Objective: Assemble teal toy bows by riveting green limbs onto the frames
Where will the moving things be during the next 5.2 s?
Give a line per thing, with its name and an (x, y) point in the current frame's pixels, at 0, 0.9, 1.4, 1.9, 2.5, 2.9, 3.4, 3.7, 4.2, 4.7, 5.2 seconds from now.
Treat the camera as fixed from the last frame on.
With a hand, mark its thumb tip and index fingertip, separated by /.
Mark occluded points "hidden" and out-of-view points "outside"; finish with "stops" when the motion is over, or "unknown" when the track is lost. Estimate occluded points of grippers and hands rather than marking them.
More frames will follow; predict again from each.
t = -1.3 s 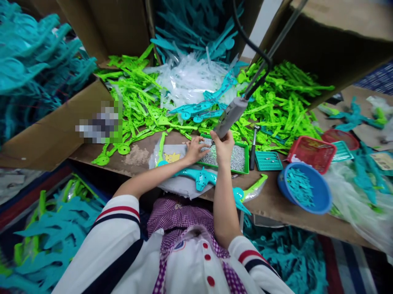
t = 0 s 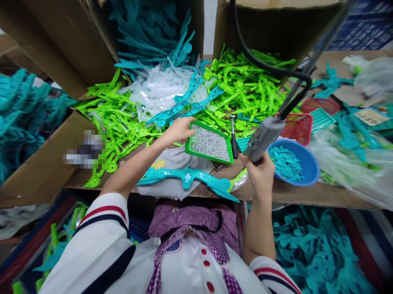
green tray of screws: (209, 143) (203, 151) (207, 152) (206, 151) (208, 151) (207, 152) (210, 154) (210, 156) (207, 151) (204, 149) (205, 149)
gray electric screwdriver: (264, 138) (222, 119) (208, 113) (194, 120) stops
small black-handled hammer: (233, 132) (233, 132) (233, 132) (233, 132) (237, 128) (229, 147) (232, 148) (233, 148) (229, 146) (225, 143) (239, 152)
left hand: (191, 132)/(196, 122) (178, 148)/(178, 134) (183, 138)/(185, 135) (179, 146)/(180, 138) (164, 169)/(164, 163) (182, 151)/(184, 145) (185, 155)/(185, 151) (184, 157)/(184, 156) (181, 152)/(183, 152) (180, 151)/(184, 147) (181, 149)/(182, 142)
right hand: (241, 155)/(248, 156) (211, 137)/(216, 137) (202, 134)/(204, 129) (233, 135)/(236, 136) (238, 136)/(240, 137) (229, 154)/(234, 153) (231, 155)/(234, 151) (236, 157)/(237, 155) (231, 155)/(232, 156) (227, 151)/(228, 150) (244, 158)/(237, 151)

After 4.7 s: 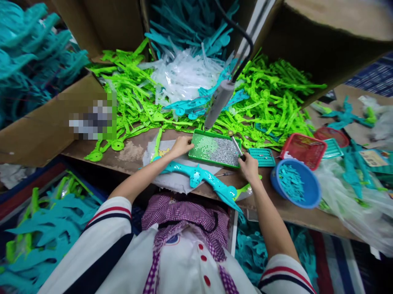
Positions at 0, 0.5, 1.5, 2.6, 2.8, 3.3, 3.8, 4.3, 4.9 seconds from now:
small black-handled hammer: (238, 149) (251, 161) (256, 161) (243, 151) (236, 146) (220, 152) (259, 160) (217, 148) (231, 150)
left hand: (192, 145)/(196, 143) (194, 143)/(195, 137) (191, 140)/(194, 137) (193, 139)/(195, 130) stops
right hand: (239, 157)/(239, 156) (255, 168)/(249, 159) (254, 160)/(253, 156) (243, 153)/(239, 148) (235, 149)/(231, 145) (219, 152)/(215, 148) (259, 164)/(255, 158) (218, 150)/(217, 147) (229, 153)/(228, 149)

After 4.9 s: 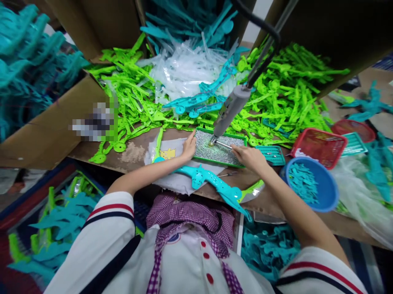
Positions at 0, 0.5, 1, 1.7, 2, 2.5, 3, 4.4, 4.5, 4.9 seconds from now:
green tray of screws: (220, 149) (219, 147) (219, 147) (219, 147) (219, 149) (218, 149) (218, 150) (232, 143) (234, 142) (234, 141)
gray electric screwdriver: (231, 109) (231, 109) (231, 109) (231, 109) (231, 109) (231, 109) (231, 109) (296, 135) stops
small black-handled hammer: (234, 149) (224, 145) (220, 154) (225, 156) (222, 145) (259, 149) (265, 131) (292, 138) stops
left hand: (194, 137)/(196, 129) (194, 137)/(196, 128) (194, 137)/(196, 128) (194, 137)/(196, 129) (194, 137)/(197, 128) (194, 137)/(197, 129) (195, 141)/(197, 129) (216, 127)/(219, 110) (218, 127)/(223, 109) (219, 131)/(224, 111)
right hand: (232, 153)/(230, 147) (222, 148)/(221, 143) (219, 157)/(217, 151) (228, 158)/(226, 153) (223, 146)/(222, 142) (260, 152)/(259, 147) (260, 122)/(259, 116) (279, 134)/(282, 125) (277, 135)/(282, 125) (276, 138)/(281, 133)

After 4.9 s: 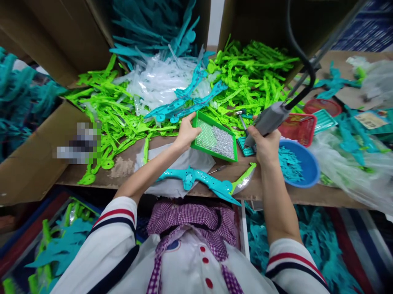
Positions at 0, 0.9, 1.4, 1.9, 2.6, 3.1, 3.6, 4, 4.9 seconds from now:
green tray of screws: (214, 138) (206, 150) stops
gray electric screwdriver: (268, 122) (252, 126) (261, 131) (251, 132) (246, 139) (247, 153) (257, 164) (251, 147) (257, 156)
left hand: (200, 132)/(201, 113) (189, 143)/(185, 129) (223, 147)/(219, 142) (216, 148)/(214, 152) (145, 172)/(141, 182) unknown
right hand: (247, 128)/(252, 122) (231, 131)/(235, 128) (240, 136)/(244, 132) (234, 139)/(238, 135) (222, 148)/(225, 145) (223, 160)/(225, 157) (235, 178)/(236, 175) (233, 162)/(237, 160) (234, 169)/(234, 168)

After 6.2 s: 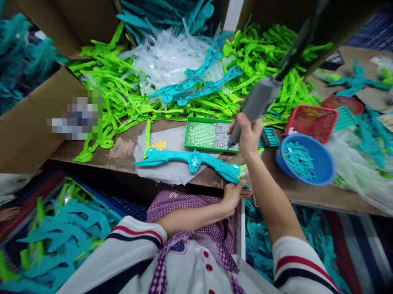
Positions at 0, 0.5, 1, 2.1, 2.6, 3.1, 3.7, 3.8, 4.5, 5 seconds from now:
gray electric screwdriver: (256, 105) (233, 113) (235, 113) (294, 171) (287, 174) (287, 126) (236, 107) (233, 108) (278, 124) (240, 108)
left hand: (247, 178)/(249, 187) (246, 179)/(245, 192) (247, 183)/(245, 194) (249, 180)/(249, 188) (248, 180)/(249, 189) (216, 185)/(220, 183) (186, 160)/(186, 153) stops
right hand: (240, 115)/(234, 116) (222, 113)/(215, 116) (225, 114)/(216, 116) (287, 184)/(256, 165) (274, 190)/(258, 175) (268, 126)/(243, 125) (227, 110)/(216, 113) (225, 110)/(215, 113) (271, 121)/(246, 118) (232, 115)/(221, 117)

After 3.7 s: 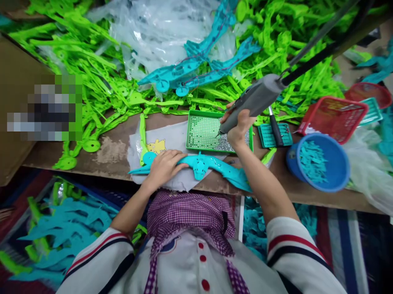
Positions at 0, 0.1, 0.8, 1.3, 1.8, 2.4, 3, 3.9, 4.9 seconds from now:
gray electric screwdriver: (253, 102) (249, 103) (325, 142) (262, 106) (255, 110) (316, 147) (296, 162) (288, 132) (201, 16)
teal toy bow with green limbs: (200, 165) (199, 165) (199, 165) (200, 165) (199, 165) (200, 166) (199, 165) (201, 167) (205, 173)
left hand: (188, 165)/(187, 155) (188, 164)/(187, 155) (188, 164)/(186, 155) (188, 165)/(186, 155) (188, 165)/(186, 155) (188, 165)/(186, 155) (187, 165)/(186, 155) (147, 154)/(138, 143) (140, 165)/(140, 151)
right hand: (245, 110)/(227, 109) (242, 110)/(226, 109) (330, 149)/(277, 128) (256, 122)/(236, 118) (249, 120)/(231, 116) (312, 156)/(265, 137) (282, 179)/(250, 159) (231, 144)/(214, 145) (162, 167)/(156, 172)

